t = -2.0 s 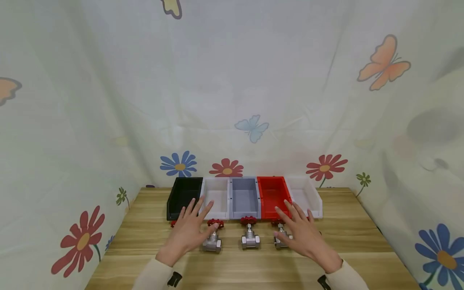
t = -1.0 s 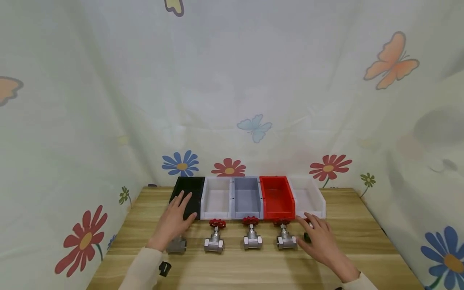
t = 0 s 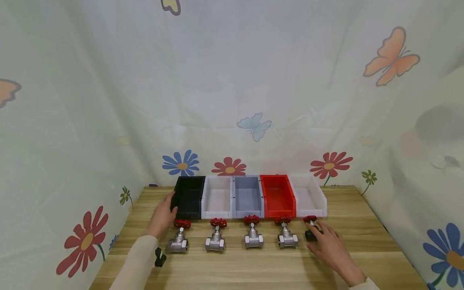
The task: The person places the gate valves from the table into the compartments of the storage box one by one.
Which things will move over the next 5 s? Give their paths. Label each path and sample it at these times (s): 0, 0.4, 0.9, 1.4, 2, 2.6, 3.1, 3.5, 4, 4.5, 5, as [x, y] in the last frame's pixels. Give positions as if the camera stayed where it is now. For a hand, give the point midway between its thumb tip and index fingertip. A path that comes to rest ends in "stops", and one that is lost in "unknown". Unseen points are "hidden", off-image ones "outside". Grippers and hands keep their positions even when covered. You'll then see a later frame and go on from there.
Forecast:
black gate valve with red handwheel: [311, 231] [311, 231] [311, 231] [311, 231] [311, 230] [311, 230] [312, 227] [310, 222] [311, 212] [310, 201] [311, 193]
right hand: [300, 231] [303, 234] [303, 236] [304, 235] [301, 233] [300, 234] [301, 231] [300, 226] [300, 218] [300, 207] [300, 199]

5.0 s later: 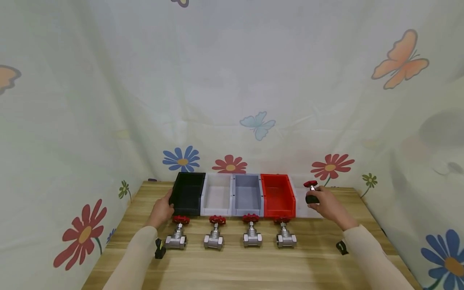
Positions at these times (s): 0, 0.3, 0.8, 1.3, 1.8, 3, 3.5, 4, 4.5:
black gate valve with red handwheel: [312, 194] [311, 192] [310, 193] [306, 194] [305, 194] [303, 198] stops
right hand: [301, 199] [299, 197] [299, 197] [296, 198] [294, 199] [292, 203] [294, 199] [294, 194] [290, 195]

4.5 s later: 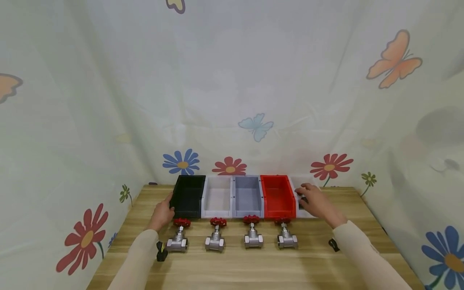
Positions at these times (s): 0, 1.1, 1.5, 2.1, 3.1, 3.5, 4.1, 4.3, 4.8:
right hand: [290, 195] [280, 219] [276, 225] [276, 227] [274, 236] stops

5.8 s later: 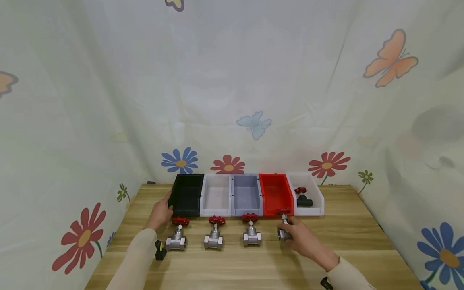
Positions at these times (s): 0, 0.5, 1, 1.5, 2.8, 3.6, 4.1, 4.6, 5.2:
silver gate valve with red handwheel: [285, 227] [285, 222] [283, 212] [283, 201] [278, 192] [275, 194] [274, 196] stops
right hand: [275, 231] [275, 228] [274, 219] [273, 208] [268, 196] stops

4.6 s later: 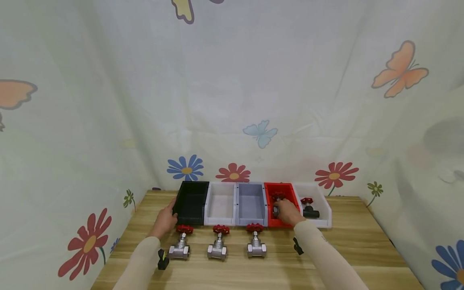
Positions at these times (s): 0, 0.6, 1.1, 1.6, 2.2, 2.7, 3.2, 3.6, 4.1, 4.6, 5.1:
right hand: [270, 209] [271, 208] [271, 206] [271, 202] [271, 201] [268, 206] [260, 217] [254, 227] [251, 236] [251, 244] [247, 248]

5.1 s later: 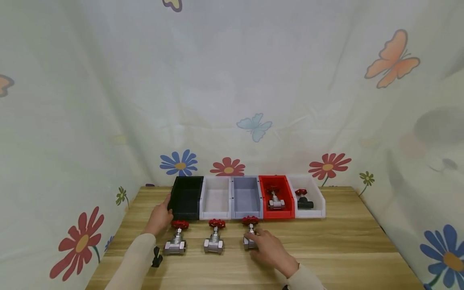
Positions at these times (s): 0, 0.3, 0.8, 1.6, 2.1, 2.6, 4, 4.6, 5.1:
silver gate valve with red handwheel: [252, 235] [252, 235] [251, 235] [251, 234] [251, 234] [252, 227] [249, 200] [250, 189] [249, 186]
right hand: [244, 242] [243, 241] [241, 241] [242, 241] [243, 240] [243, 234] [239, 207] [239, 196] [238, 192]

